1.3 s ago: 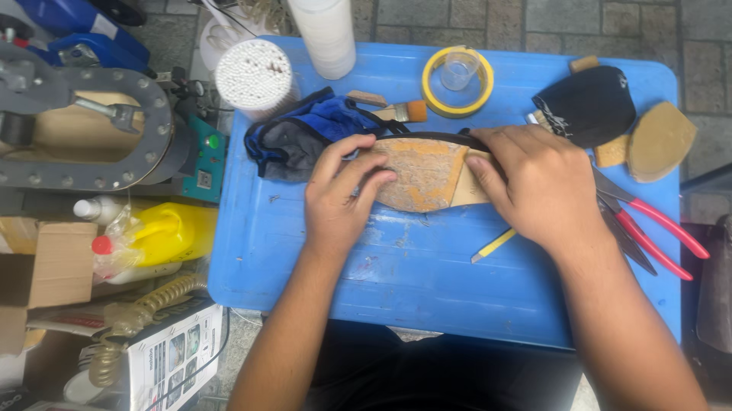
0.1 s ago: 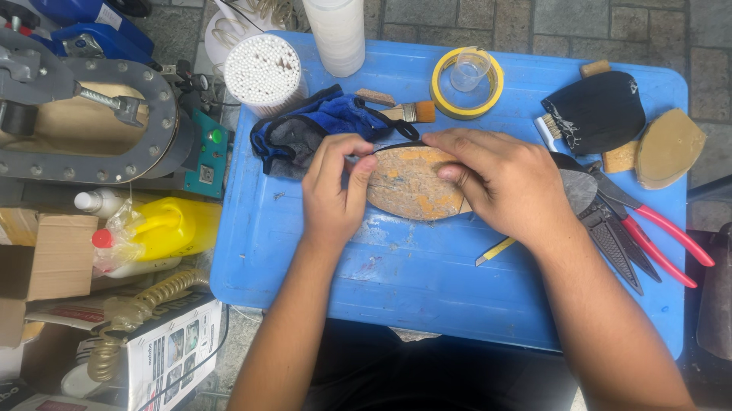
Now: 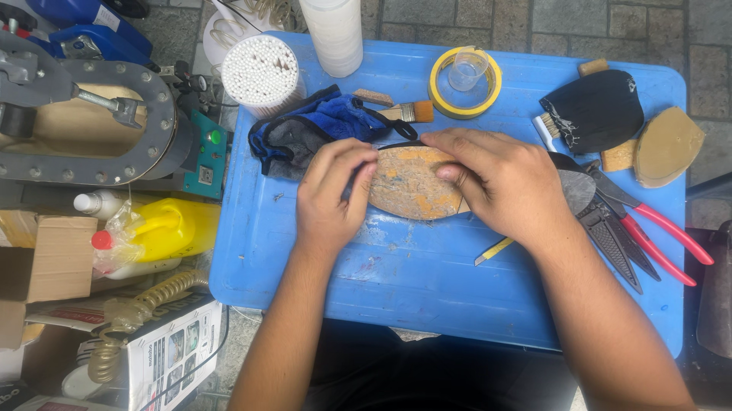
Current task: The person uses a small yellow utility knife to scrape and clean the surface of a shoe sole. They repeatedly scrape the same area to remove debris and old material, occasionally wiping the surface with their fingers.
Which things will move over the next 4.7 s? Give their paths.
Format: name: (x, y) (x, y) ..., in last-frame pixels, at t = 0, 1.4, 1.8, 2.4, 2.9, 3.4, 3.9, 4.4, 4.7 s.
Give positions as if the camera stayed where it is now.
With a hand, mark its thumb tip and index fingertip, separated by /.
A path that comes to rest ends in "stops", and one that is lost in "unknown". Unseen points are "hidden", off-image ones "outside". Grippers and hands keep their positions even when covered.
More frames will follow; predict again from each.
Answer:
left hand: (371, 163)/(370, 152) (348, 161)/(357, 162) (384, 161)/(381, 149) (372, 127)/(362, 123) (383, 163)/(378, 154) (388, 162)/(386, 152) (390, 168)/(391, 158) (383, 168)/(378, 160) (390, 174)/(397, 165)

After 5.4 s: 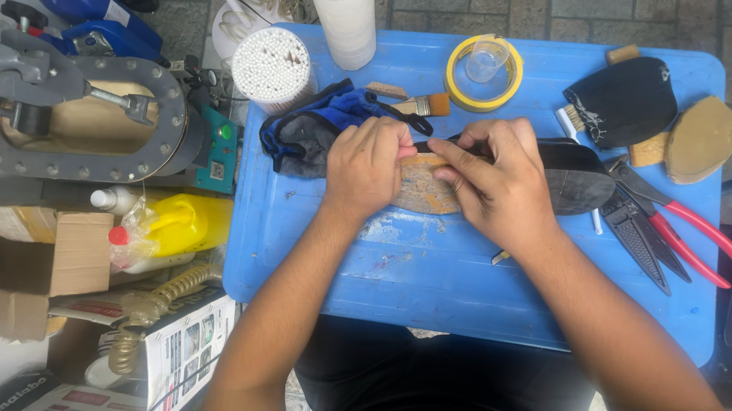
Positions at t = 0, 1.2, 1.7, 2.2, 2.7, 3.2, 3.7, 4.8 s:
black shoe with worn tan sole: (486, 177) (490, 178) (497, 183) (521, 185) (518, 181) (517, 180) (518, 177) (500, 181)
left hand: (410, 139)/(401, 140) (369, 138)/(357, 141) (394, 177)/(407, 169) (421, 177)/(417, 160) (418, 188)/(418, 168) (419, 178)/(413, 169) (410, 158)/(407, 161) (399, 165)/(388, 142)
right hand: (437, 171)/(431, 143) (440, 170)/(438, 141) (456, 152)/(444, 131) (460, 144)/(459, 129) (460, 141)/(464, 129) (462, 139)/(466, 129) (433, 180)/(420, 163) (473, 160)/(472, 127)

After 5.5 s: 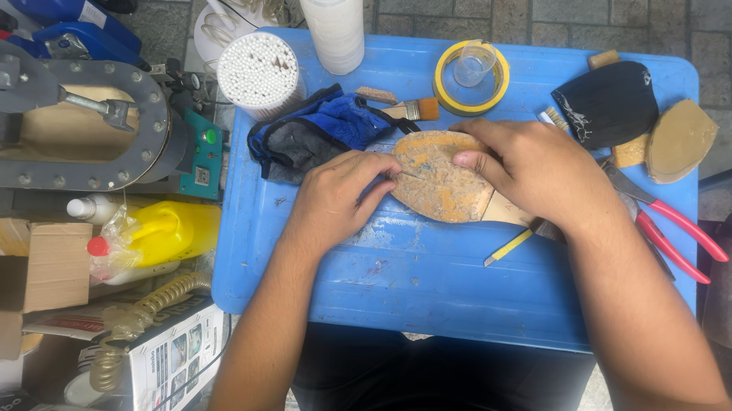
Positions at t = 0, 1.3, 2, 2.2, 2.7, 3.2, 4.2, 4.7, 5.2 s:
black shoe with worn tan sole: (492, 183) (491, 185) (501, 186) (503, 185) (500, 188) (504, 195) stops
thin metal scraping blade: (409, 175) (408, 177) (416, 188) (419, 187) (416, 192) (409, 193) (397, 200) stops
left hand: (392, 184)/(391, 169) (397, 186)/(395, 176) (402, 192)/(397, 192) (401, 197)/(401, 192) (392, 202)/(400, 195) (387, 196)/(387, 193) (395, 232)/(395, 232) (383, 215)/(370, 202) (382, 208)/(372, 211)
right hand: (455, 160)/(456, 125) (450, 154)/(452, 130) (462, 155)/(453, 143) (462, 154)/(455, 141) (454, 157)/(447, 146) (437, 195)/(422, 186) (411, 234)/(411, 207) (405, 234)/(398, 193) (406, 194)/(418, 129)

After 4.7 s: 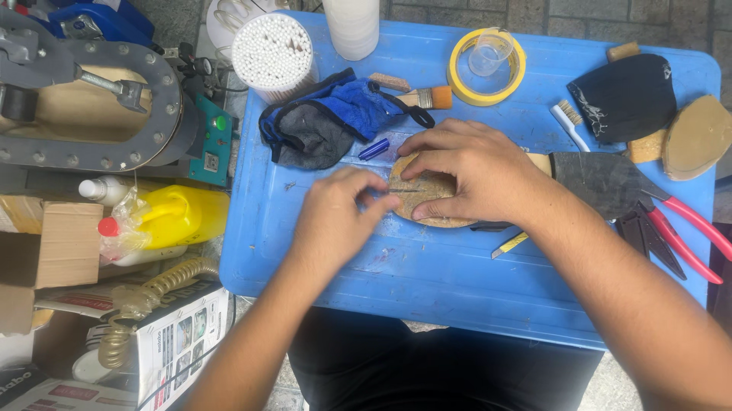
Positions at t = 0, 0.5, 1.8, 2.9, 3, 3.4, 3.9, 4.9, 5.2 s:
black shoe with worn tan sole: (515, 190) (516, 186) (451, 233) (407, 149) (418, 145) (437, 144) (445, 186) (463, 163) (460, 164)
blue and grey cloth: (324, 121) (324, 121) (324, 121) (324, 121) (324, 121) (324, 121) (340, 117) (319, 115) (319, 115)
left hand: (393, 202)/(381, 188) (391, 195)/(381, 197) (396, 212)/(382, 213) (411, 212)/(403, 198) (424, 215)/(408, 203) (422, 211)/(398, 184) (316, 128)/(316, 112) (491, 148)/(499, 133) (491, 147)/(497, 132)
right hand: (415, 221)/(409, 180) (418, 180)/(432, 115) (533, 125)/(583, 7) (488, 171)/(485, 139) (477, 194)/(475, 158) (490, 181)/(483, 143) (515, 173)/(504, 155) (519, 181)/(520, 158) (518, 177)/(514, 170)

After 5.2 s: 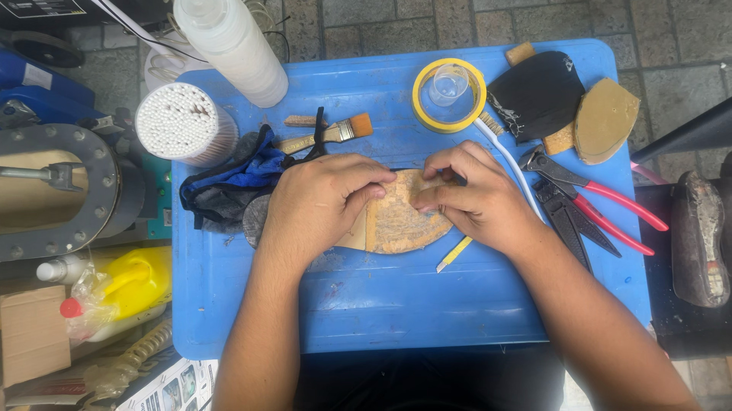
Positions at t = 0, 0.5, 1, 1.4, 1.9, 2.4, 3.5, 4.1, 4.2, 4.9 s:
left hand: (386, 190)/(388, 174) (388, 189)/(389, 175) (386, 189)/(385, 175) (386, 187)/(384, 174) (388, 187)/(386, 174) (387, 186)/(385, 172) (379, 192)/(389, 177) (365, 180)/(384, 166) (367, 179)/(385, 167) (386, 189)/(391, 178)
right hand: (427, 207)/(416, 204) (439, 214)/(416, 189) (426, 205)/(417, 198) (427, 203)/(416, 189) (429, 212)/(429, 202) (419, 201)/(419, 194) (463, 198)/(480, 191) (467, 193)/(477, 189) (466, 197)/(474, 191) (450, 201)/(444, 188)

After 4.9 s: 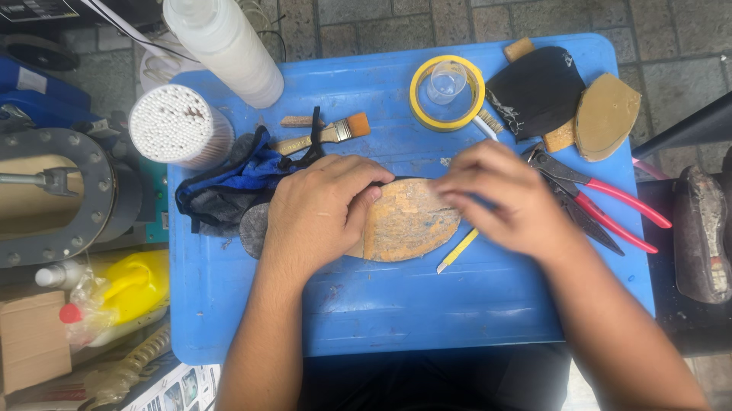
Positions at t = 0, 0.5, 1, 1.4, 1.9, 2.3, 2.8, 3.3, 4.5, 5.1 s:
left hand: (380, 190)/(385, 179) (380, 190)/(383, 177) (381, 187)/(382, 176) (381, 191)/(386, 175) (382, 187)/(387, 174) (383, 188)/(388, 175) (384, 188)/(389, 172) (401, 192)/(407, 183) (424, 165)/(417, 151) (421, 181)/(415, 180)
right hand: (445, 201)/(439, 188) (417, 197)/(398, 184) (408, 192)/(405, 179) (430, 196)/(424, 183) (415, 193)/(400, 186) (414, 189)/(417, 179) (446, 174)/(449, 176) (451, 180)/(414, 162) (466, 160)/(432, 153) (460, 157)/(430, 159)

